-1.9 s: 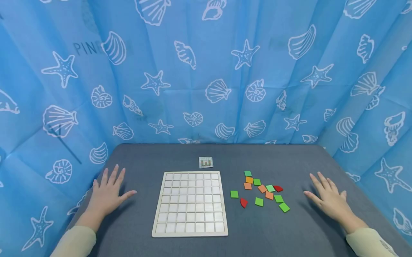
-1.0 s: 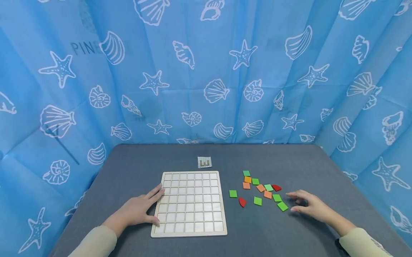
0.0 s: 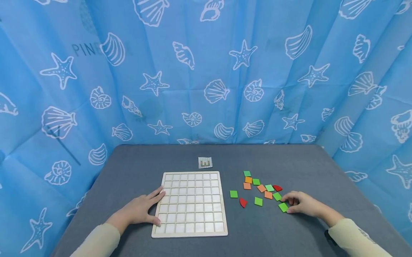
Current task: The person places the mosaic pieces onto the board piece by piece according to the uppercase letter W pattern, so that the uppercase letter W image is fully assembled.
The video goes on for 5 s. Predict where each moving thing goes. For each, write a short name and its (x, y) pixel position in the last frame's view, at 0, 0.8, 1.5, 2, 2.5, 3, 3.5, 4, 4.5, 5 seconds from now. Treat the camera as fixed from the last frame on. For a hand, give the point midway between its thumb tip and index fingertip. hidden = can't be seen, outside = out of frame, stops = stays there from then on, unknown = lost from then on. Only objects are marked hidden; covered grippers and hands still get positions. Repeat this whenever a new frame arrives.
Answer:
green square mosaic tile: (283, 207) (282, 203) (271, 185) (262, 181) (250, 177) (236, 176) (224, 176) (213, 179) (202, 180) (195, 181)
right hand: (288, 207) (288, 204) (276, 186) (267, 181) (254, 177) (241, 175) (229, 175) (219, 177) (208, 179) (200, 180)

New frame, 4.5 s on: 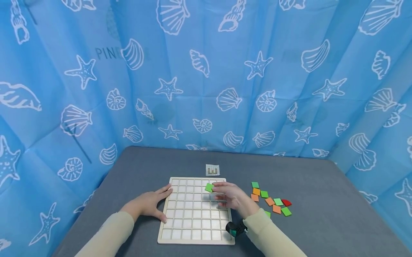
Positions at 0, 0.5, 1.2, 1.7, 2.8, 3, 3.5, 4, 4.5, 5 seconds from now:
green square mosaic tile: (209, 188) (202, 188) (188, 193) (184, 194) (182, 196) stops
right hand: (215, 187) (207, 188) (194, 192) (189, 192) (188, 195) (188, 196) (187, 196) (187, 195) (201, 193) (221, 192)

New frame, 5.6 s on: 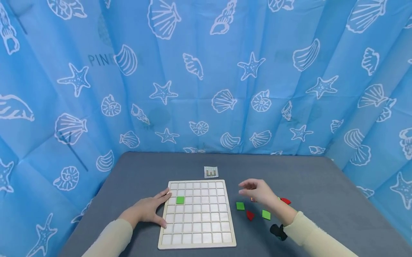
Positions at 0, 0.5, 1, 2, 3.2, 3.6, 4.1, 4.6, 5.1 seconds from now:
orange square mosaic tile: (254, 198) (254, 198) (254, 198) (254, 198) (252, 189) (243, 184) (234, 184) (227, 187) (219, 188)
right hand: (243, 190) (260, 188) (265, 195) (259, 201) (257, 191) (248, 183) (240, 183) (233, 185) (226, 187)

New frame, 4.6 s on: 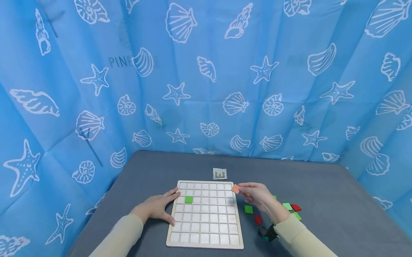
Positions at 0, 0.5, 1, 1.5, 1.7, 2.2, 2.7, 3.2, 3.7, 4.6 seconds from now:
orange square mosaic tile: (236, 189) (228, 190) (219, 195) (213, 195) (208, 197) (200, 202) (193, 206) (189, 208) stops
right hand: (242, 188) (234, 189) (226, 192) (218, 193) (213, 195) (206, 199) (197, 201) (195, 204) (195, 207) (204, 205)

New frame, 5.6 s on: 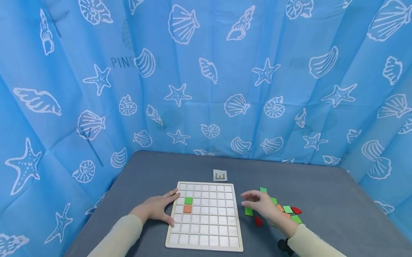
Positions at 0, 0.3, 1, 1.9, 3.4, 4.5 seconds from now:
green square mosaic tile: (248, 211) (248, 211) (248, 211) (248, 211) (241, 196) (223, 195)
right hand: (245, 200) (253, 198) (255, 208) (253, 211) (246, 196) (229, 194)

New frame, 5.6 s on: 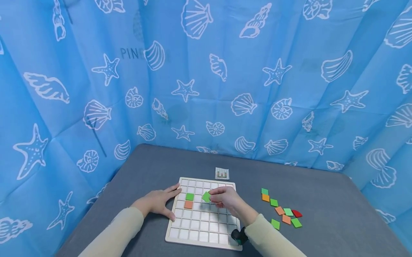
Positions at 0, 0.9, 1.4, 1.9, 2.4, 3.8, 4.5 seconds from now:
green square mosaic tile: (207, 197) (198, 204) (192, 210) (189, 213) stops
right hand: (212, 197) (203, 202) (197, 207) (193, 209) (193, 211) (237, 197) (252, 202)

